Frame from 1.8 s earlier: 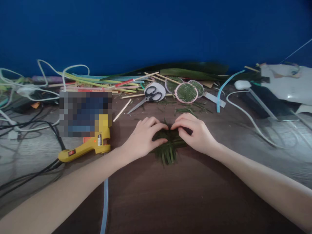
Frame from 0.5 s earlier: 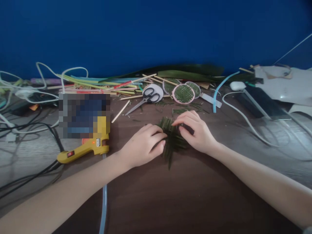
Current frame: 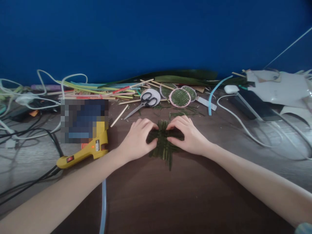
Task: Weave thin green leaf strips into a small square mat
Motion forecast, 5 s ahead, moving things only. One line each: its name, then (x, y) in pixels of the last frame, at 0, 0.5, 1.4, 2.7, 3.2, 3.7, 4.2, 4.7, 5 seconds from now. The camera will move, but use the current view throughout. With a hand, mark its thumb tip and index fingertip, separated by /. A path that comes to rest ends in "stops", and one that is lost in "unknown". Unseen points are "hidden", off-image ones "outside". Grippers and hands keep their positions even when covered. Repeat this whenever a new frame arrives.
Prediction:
left hand: (155, 138)/(156, 132) (154, 139)/(155, 133) (152, 139)/(153, 138) (149, 135)/(151, 135) (149, 133)/(151, 135) (148, 132)/(150, 134) (148, 130)/(151, 133) (144, 130)/(149, 128) (156, 136)/(153, 126)
right hand: (170, 137)/(169, 133) (185, 125)/(177, 122) (185, 119)/(176, 116) (186, 121)/(192, 115) (184, 117)/(185, 110) (201, 105)/(199, 104) (192, 108)/(192, 105) (179, 115)/(177, 113) (177, 116)/(176, 116)

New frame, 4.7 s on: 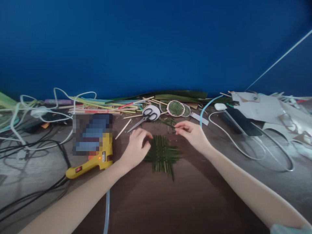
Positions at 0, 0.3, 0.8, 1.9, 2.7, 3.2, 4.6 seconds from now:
thin green leaf strip: (170, 125) (169, 127) (169, 128) (167, 131) (167, 131) (166, 131) (164, 133)
left hand: (147, 142)/(151, 141) (157, 148)/(154, 139) (158, 150)/(154, 136) (158, 150)/(155, 138) (159, 150)/(154, 137) (158, 150)/(155, 135) (153, 144)/(154, 141)
right hand: (177, 129)/(176, 128) (175, 130)/(175, 130) (175, 131)/(174, 130) (173, 133)/(172, 133) (172, 133)/(171, 134) stops

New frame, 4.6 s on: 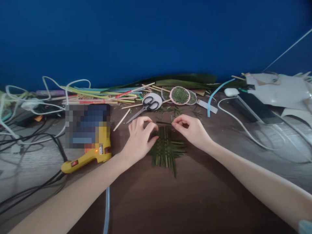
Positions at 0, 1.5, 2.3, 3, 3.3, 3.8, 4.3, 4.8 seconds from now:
thin green leaf strip: (166, 124) (162, 135) (163, 134) (163, 133) hidden hidden hidden hidden
left hand: (154, 136)/(155, 132) (159, 144)/(154, 137) (158, 144)/(158, 137) (158, 136)/(159, 140) stops
right hand: (174, 125)/(174, 126) (169, 136)/(173, 139) (169, 134)/(174, 137) (168, 128)/(166, 128) (164, 138)/(162, 128) (164, 138)/(162, 129) (164, 137)/(163, 129) (168, 134)/(164, 130)

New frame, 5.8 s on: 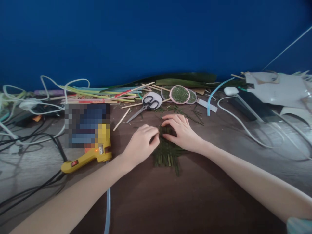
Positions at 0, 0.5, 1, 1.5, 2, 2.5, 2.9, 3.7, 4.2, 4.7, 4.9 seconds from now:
left hand: (156, 135)/(159, 139) (156, 134)/(159, 139) (157, 135)/(160, 138) (157, 135)/(160, 137) (157, 134)/(160, 137) (156, 133)/(159, 136) (156, 133)/(159, 136) (160, 140)/(162, 137) (159, 140)/(160, 133) (163, 141)/(163, 139) (162, 141)/(166, 138)
right hand: (165, 134)/(164, 128) (164, 134)/(163, 128) (168, 133)/(165, 130) (171, 133)/(164, 131) (169, 129)/(164, 130) (172, 130)/(166, 130) (172, 135)/(166, 133) (175, 138)/(166, 137) (169, 135)/(169, 133) (170, 134)/(169, 135) (171, 131)/(169, 131)

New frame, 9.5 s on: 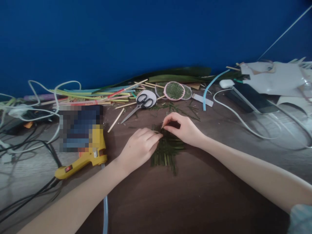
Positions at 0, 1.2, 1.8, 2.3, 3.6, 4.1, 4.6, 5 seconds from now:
left hand: (158, 141)/(162, 136) (155, 141)/(159, 134) (156, 141)/(159, 135) (156, 141)/(158, 135) (151, 139)/(156, 136) (156, 140)/(159, 137) stops
right hand: (166, 128)/(165, 127) (169, 124)/(173, 121) (167, 132)/(160, 125) (164, 134)/(160, 133) (170, 125)/(168, 126) (165, 130)/(173, 134) (161, 129)/(167, 132) (164, 126)/(163, 127)

